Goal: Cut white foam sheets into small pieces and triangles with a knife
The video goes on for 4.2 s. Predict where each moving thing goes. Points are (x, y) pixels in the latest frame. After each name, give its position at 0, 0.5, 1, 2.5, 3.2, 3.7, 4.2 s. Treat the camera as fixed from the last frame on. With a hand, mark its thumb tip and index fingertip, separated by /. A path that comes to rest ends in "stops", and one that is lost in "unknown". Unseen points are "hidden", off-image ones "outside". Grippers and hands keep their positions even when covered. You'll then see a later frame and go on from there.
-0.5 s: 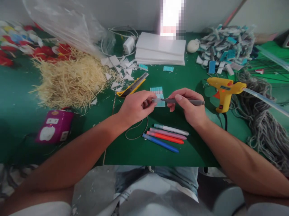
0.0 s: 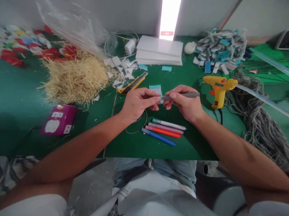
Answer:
gray marker pen: (177, 97) (164, 107) (163, 117) stops
small patterned white foam piece: hidden hidden hidden (157, 90) (163, 106) stops
left hand: (162, 99)/(158, 98) (160, 107)/(158, 107) (156, 106)/(158, 78) (146, 97)/(153, 80) (154, 99)/(159, 84) (156, 103)/(162, 83) (154, 105)/(158, 84)
right hand: (168, 94)/(169, 97) (213, 66)/(184, 83) (189, 75)/(179, 84) (167, 98)/(163, 90) (167, 97)/(164, 86) (163, 101)/(160, 81) (167, 99)/(165, 83)

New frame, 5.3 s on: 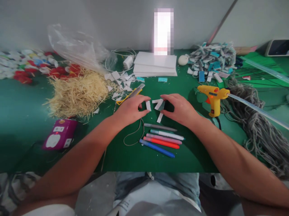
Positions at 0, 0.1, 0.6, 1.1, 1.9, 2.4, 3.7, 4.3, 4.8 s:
small blue-and-white foam piece: (159, 104) (159, 104) (159, 105) (158, 105) (153, 95) (148, 96) hidden (147, 97) (147, 97)
small patterned white foam piece: (160, 118) (160, 118) (160, 118) (160, 118) (160, 118) (160, 118) (156, 104) (147, 102) (152, 107)
small patterned blue-and-white foam piece: (155, 101) (155, 101) (155, 101) (155, 101) (155, 101) (161, 101) (163, 102) stops
left hand: (147, 110)/(149, 99) (148, 111)/(151, 100) (152, 110)/(156, 101) (155, 107)/(157, 101) (148, 98)/(151, 93) (142, 99)/(147, 95) (152, 104)/(159, 98) (146, 106)/(148, 92) (151, 111)/(155, 99)
right hand: (161, 110)/(157, 98) (162, 110)/(158, 98) (167, 106)/(159, 97) (164, 105)/(157, 97) (162, 104)/(157, 96) (168, 101)/(159, 94) (167, 102)/(163, 93) (164, 109)/(159, 99) (167, 110)/(160, 99)

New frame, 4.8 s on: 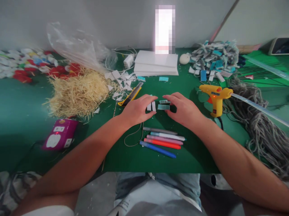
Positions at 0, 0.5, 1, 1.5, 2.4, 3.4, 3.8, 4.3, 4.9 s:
small teal-and-white foam piece: (163, 107) (166, 106) (168, 107) (167, 105) (167, 100) (167, 99) (166, 106) stops
small patterned blue-and-white foam piece: (164, 102) (169, 102) (174, 102) (174, 102) (174, 101) (161, 106) stops
left hand: (152, 110)/(156, 99) (151, 110)/(156, 98) (148, 112)/(151, 97) (152, 111)/(156, 99) (152, 110)/(156, 98) (153, 110)/(157, 98) (158, 111)/(160, 99) (149, 110)/(152, 97) (146, 104)/(149, 94)
right hand: (168, 109)/(161, 98) (168, 110)/(162, 98) (172, 110)/(163, 95) (168, 109)/(161, 96) (175, 104)/(172, 95) (168, 104)/(163, 91) (167, 111)/(160, 97) stops

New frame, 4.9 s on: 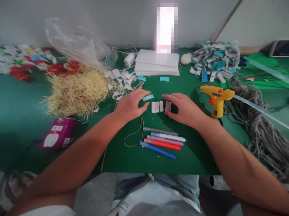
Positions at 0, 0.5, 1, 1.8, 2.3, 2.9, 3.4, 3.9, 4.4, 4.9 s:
small blue-and-white foam piece: (154, 107) (154, 107) (154, 107) (154, 107) (154, 107) (153, 106) (153, 107) (152, 107) (148, 104) (151, 103)
small blue-and-white foam piece: (148, 97) (147, 97) (146, 100) (145, 106) (150, 107) (147, 105) stops
left hand: (147, 104)/(150, 94) (141, 99)/(146, 90) (143, 102)/(150, 96) (141, 109)/(151, 96) (150, 112)/(154, 98) (148, 110)/(151, 98) (150, 112)/(156, 97) (152, 111)/(158, 97) (149, 105)/(154, 98) (151, 106)/(151, 101)
right hand: (167, 111)/(160, 98) (166, 112)/(160, 98) (166, 112)/(160, 98) (169, 112)/(161, 97) (166, 111)/(159, 99) (169, 110)/(162, 99) (162, 110)/(155, 96) (162, 112)/(158, 89) (159, 111)/(151, 94) (159, 108)/(151, 95)

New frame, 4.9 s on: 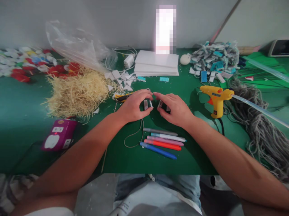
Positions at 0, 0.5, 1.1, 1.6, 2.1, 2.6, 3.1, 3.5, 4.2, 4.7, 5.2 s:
small blue-and-white foam piece: (150, 104) (152, 106) (151, 105) (151, 105) (154, 105) (155, 105) (155, 105) (156, 105) (158, 105) (158, 105) (161, 103)
small blue-and-white foam piece: (146, 105) (146, 105) (146, 106) (147, 105) (151, 106) (151, 105) (151, 105) (152, 106) (154, 105) (154, 106) (157, 105)
small teal-and-white foam piece: (168, 108) (168, 108) (168, 108) (168, 108) (168, 108) (168, 108) (168, 108) (173, 105) stops
left hand: (151, 106)/(151, 102) (151, 109)/(151, 106) (148, 111)/(151, 98) (148, 110)/(150, 99) (153, 110)/(155, 102) (153, 109)/(156, 99) (153, 109)/(156, 99) (153, 109)/(157, 99) (155, 108)/(159, 99) (155, 109)/(159, 100) (157, 107)/(161, 102)
right hand: (159, 108)/(151, 95) (159, 106)/(153, 106) (161, 110)/(159, 106) (161, 109)/(155, 98) (159, 110)/(153, 99) (161, 110)/(154, 95) (161, 110)/(154, 95) (168, 108)/(167, 96) (169, 111)/(165, 101) (167, 110)/(163, 102) (167, 105)/(162, 102)

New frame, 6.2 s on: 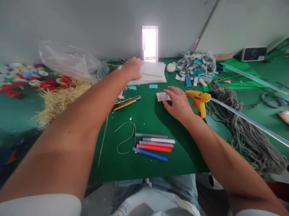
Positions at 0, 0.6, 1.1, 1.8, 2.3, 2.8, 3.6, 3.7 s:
yellow utility knife: (127, 103) (127, 103) (127, 102) (126, 102) (122, 90) (127, 92) (130, 120) (136, 142)
white foam sheet: (148, 68) (149, 42) (145, 116) (145, 120) (146, 118) stops
left hand: (138, 76)/(143, 68) (134, 55)/(135, 40) (140, 106)/(149, 101) (126, 105)/(126, 103) (123, 94)/(124, 96) (125, 98)/(130, 96) (126, 132)/(131, 125) (126, 148)/(137, 135)
right hand: (165, 101)/(161, 92) (164, 101)/(161, 93) (180, 93)/(176, 85) (154, 119)/(151, 115) (154, 126)/(149, 120) (154, 125)/(150, 119) (154, 125)/(147, 120) (154, 125)/(147, 120)

